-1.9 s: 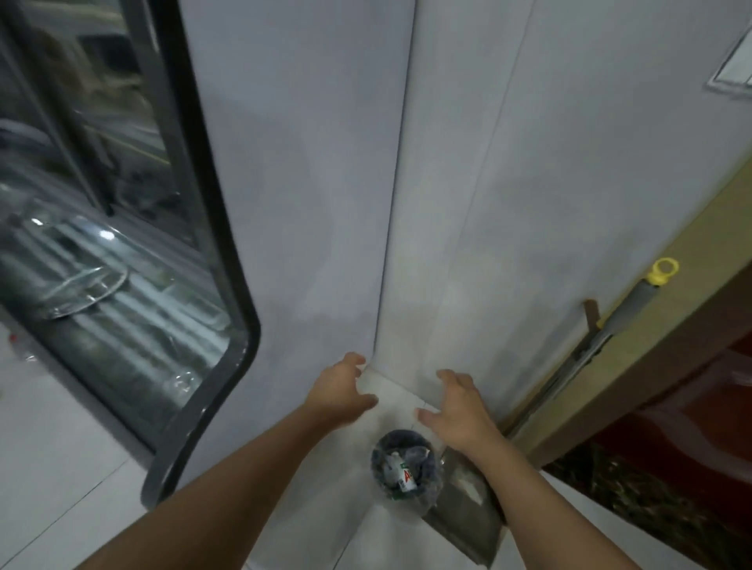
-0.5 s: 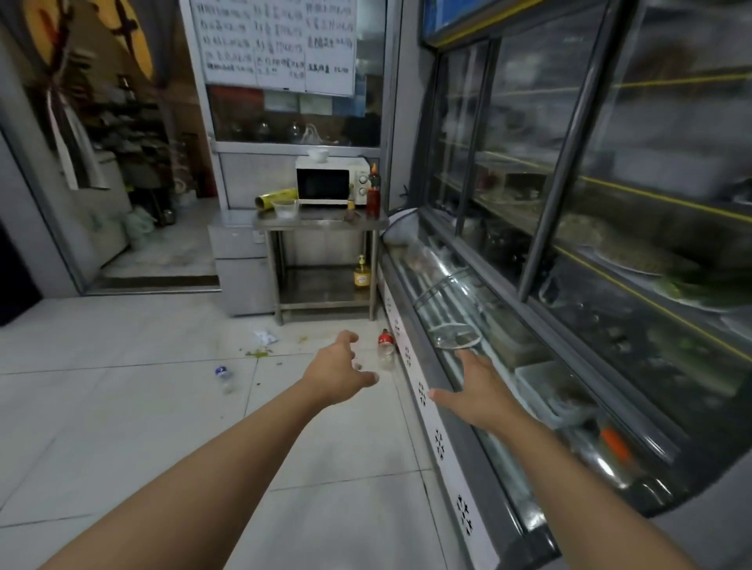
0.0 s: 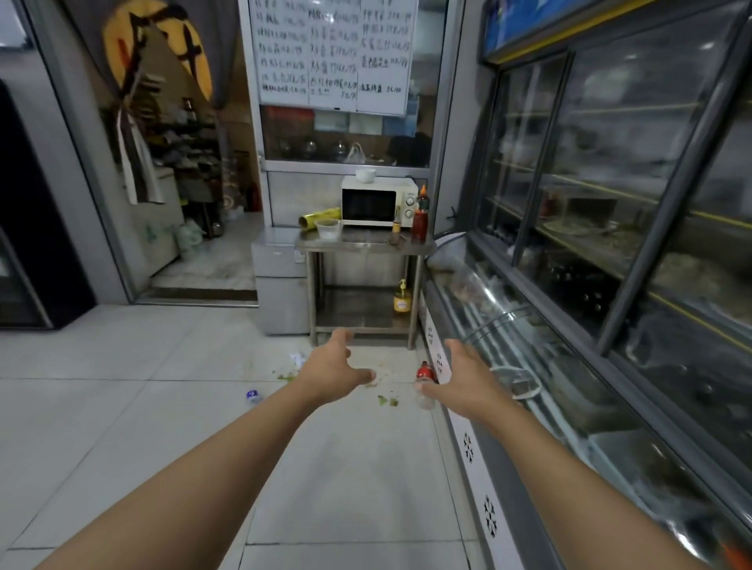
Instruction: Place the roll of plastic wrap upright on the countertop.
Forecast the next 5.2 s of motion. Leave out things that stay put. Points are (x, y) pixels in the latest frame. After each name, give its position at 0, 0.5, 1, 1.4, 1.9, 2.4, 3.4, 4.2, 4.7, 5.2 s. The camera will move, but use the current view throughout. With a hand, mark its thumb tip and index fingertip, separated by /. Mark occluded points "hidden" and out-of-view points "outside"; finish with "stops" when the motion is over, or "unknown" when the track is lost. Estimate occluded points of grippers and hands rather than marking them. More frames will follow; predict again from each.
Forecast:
left hand: (376, 370)/(352, 331) (376, 280)/(357, 258) (362, 242)/(348, 226) (355, 225)/(344, 213) (348, 211)/(338, 203) (344, 209)/(333, 203) (327, 206)/(318, 202) (322, 202)/(313, 198) (317, 206)/(309, 202) (320, 218)/(312, 214)
right hand: (414, 382)/(444, 335) (403, 280)/(422, 252) (382, 243)/(399, 225) (371, 221)/(387, 208) (363, 209)/(374, 200) (355, 208)/(365, 200) (337, 204)/(345, 200) (327, 201)/(333, 196) (321, 201)/(329, 199) (322, 209)/(333, 207)

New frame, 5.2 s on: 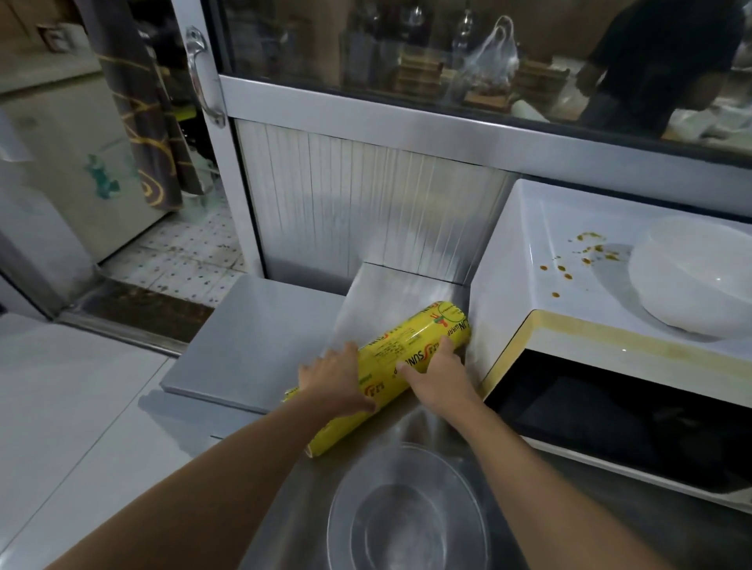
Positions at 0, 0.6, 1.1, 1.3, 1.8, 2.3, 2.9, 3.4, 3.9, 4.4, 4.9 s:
yellow plastic wrap roll: (382, 374) (382, 374) (376, 335) (384, 295) (423, 224) (432, 227) (434, 240) (434, 243) (431, 242) (453, 235) (462, 233)
left hand: (378, 405)/(355, 354) (381, 409)/(357, 356) (377, 385)/(347, 323) (381, 348)/(347, 283) (431, 284)/(386, 230) (435, 272)/(403, 228) (435, 290)/(406, 243) (431, 291)/(408, 248) (430, 254)/(413, 213) (455, 248)/(434, 211) (463, 239)/(442, 203)
right hand: (396, 360)/(443, 334) (392, 336)/(460, 340) (378, 295)/(433, 313) (384, 253)/(439, 269) (395, 191)/(473, 172) (402, 211)/(472, 179) (408, 223)/(467, 196) (409, 230)/(463, 201) (466, 155)/(478, 167) (496, 163)/(498, 166) (505, 157)/(510, 153)

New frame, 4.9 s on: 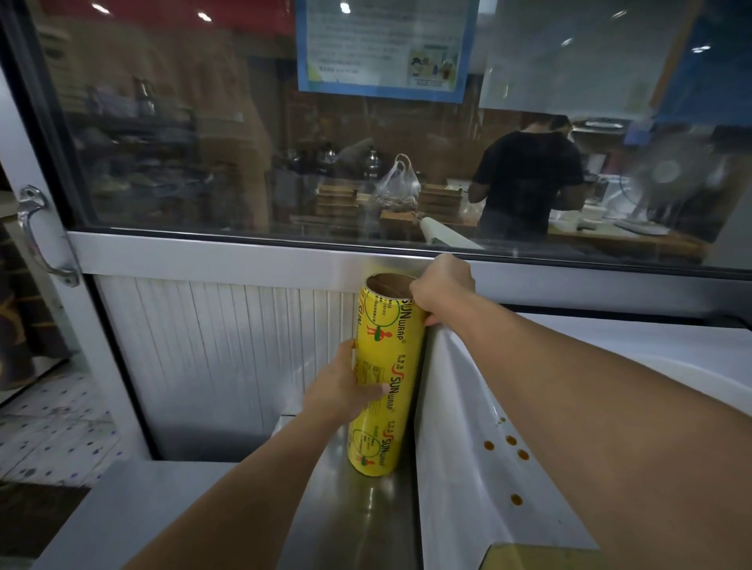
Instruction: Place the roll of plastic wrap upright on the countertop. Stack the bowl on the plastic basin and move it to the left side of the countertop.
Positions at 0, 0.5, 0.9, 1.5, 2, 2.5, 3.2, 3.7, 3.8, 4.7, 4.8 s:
white bowl: (693, 378) (693, 378) (693, 378) (693, 378) (693, 378) (693, 378) (693, 378) (693, 378) (693, 378) (649, 420) (641, 413)
left hand: (389, 383)/(359, 340) (386, 386)/(358, 343) (385, 380)/(341, 341) (398, 402)/(334, 345) (483, 557)/(370, 439) outside outside outside outside outside outside
right hand: (415, 288)/(419, 283) (415, 293)/(420, 290) (399, 283)/(431, 280) (447, 276)/(509, 259) (685, 451)/(704, 388) outside outside outside outside outside outside

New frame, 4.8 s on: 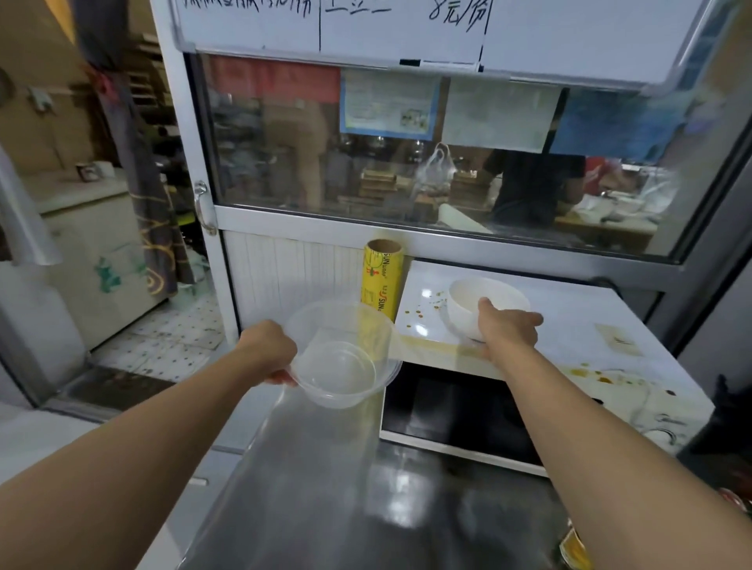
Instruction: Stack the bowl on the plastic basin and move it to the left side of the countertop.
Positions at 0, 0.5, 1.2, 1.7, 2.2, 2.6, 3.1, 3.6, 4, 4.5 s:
clear plastic basin: (341, 354) (319, 364) (268, 367) (280, 365) (292, 361) (305, 345) (323, 342) stops
white bowl: (484, 307) (471, 296) (330, 299) (295, 340) (297, 359) (309, 341) (325, 335) stops
left hand: (284, 349)/(290, 356) (260, 361)/(267, 363) (220, 366)/(219, 364) (243, 362)/(242, 364) (261, 363)/(256, 363) (274, 348)/(272, 350) (301, 346)/(294, 347) (310, 345)/(301, 348) (308, 340)/(305, 344) (302, 335)/(293, 338)
right hand: (483, 299)/(518, 320) (486, 316)/(497, 313) (351, 316)/(351, 306) (318, 345)/(318, 342) (320, 355)/(328, 345) (334, 334)/(336, 335) (339, 330)/(357, 329) (340, 335)/(360, 329) (337, 341)/(356, 336) (325, 334)/(355, 327)

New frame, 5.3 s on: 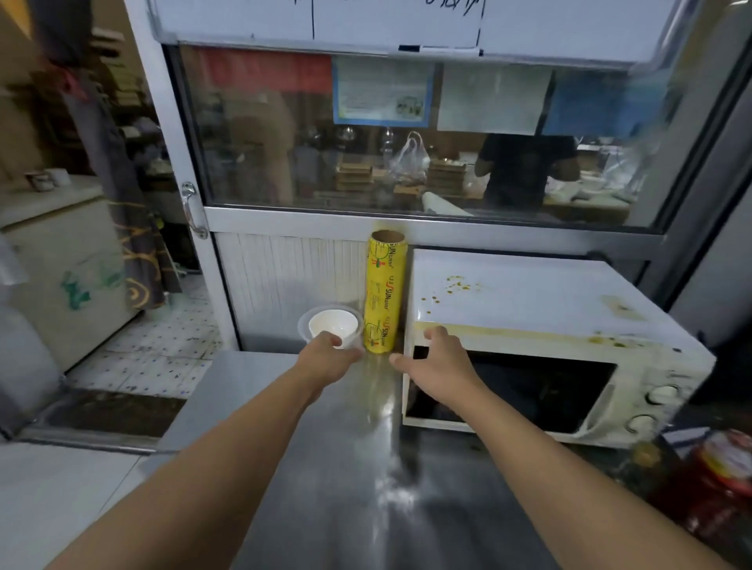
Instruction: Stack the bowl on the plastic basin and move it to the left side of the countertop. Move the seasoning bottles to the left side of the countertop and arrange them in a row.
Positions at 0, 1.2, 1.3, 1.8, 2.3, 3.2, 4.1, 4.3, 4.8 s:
small glass seasoning bottle with gold cap: (637, 470) (637, 470) (637, 470) (618, 479) (614, 482) (639, 444) (563, 434) (528, 425) (386, 395)
red sauce bottle with orange nozzle: (707, 488) (707, 488) (707, 488) (707, 488) (707, 488) (731, 461) (679, 452) (642, 429) (485, 382)
left hand: (361, 346)/(339, 339) (684, 514)/(621, 462) (676, 514)/(616, 462) (632, 511)/(606, 470) (623, 512)/(608, 482) (645, 467)/(627, 444) (570, 460)/(554, 437) (536, 448)/(513, 429) (398, 421)/(369, 416)
right hand: (388, 349)/(421, 330) (726, 505)/outside (726, 510)/outside (706, 515)/(745, 502) (717, 525)/outside (693, 464)/outside (647, 455)/(721, 436) (610, 438)/(678, 410) (456, 395)/(508, 356)

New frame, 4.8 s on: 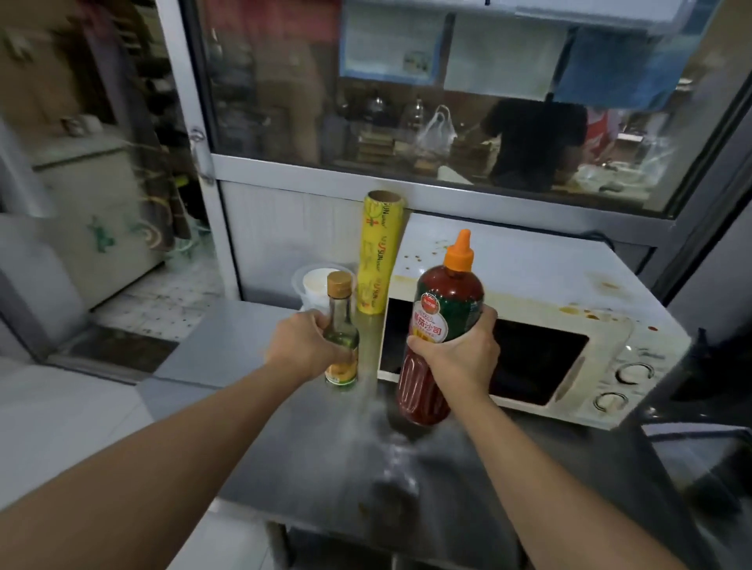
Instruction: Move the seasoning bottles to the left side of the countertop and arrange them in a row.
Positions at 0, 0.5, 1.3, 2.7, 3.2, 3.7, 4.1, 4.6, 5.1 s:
small glass seasoning bottle with gold cap: (341, 330) (261, 292) (289, 283) (290, 287) (296, 283) (342, 303) (354, 315) (364, 323) (368, 321)
red sauce bottle with orange nozzle: (439, 331) (340, 281) (352, 269) (361, 277) (361, 265) stops
left hand: (350, 356)/(321, 346) (273, 313)/(247, 299) (295, 301)/(278, 288) (298, 304)/(285, 289) (303, 300)/(292, 285) (347, 315)/(340, 306) (361, 328)/(351, 314) (367, 336)/(359, 320) (371, 334)/(361, 320)
right hand: (407, 338)/(463, 308) (318, 289)/(366, 263) (337, 273)/(375, 258) (347, 280)/(381, 279) (345, 244)/(373, 234) (383, 241)/(412, 228) (392, 240)/(417, 226) (394, 236)/(420, 223) (398, 241)/(423, 228)

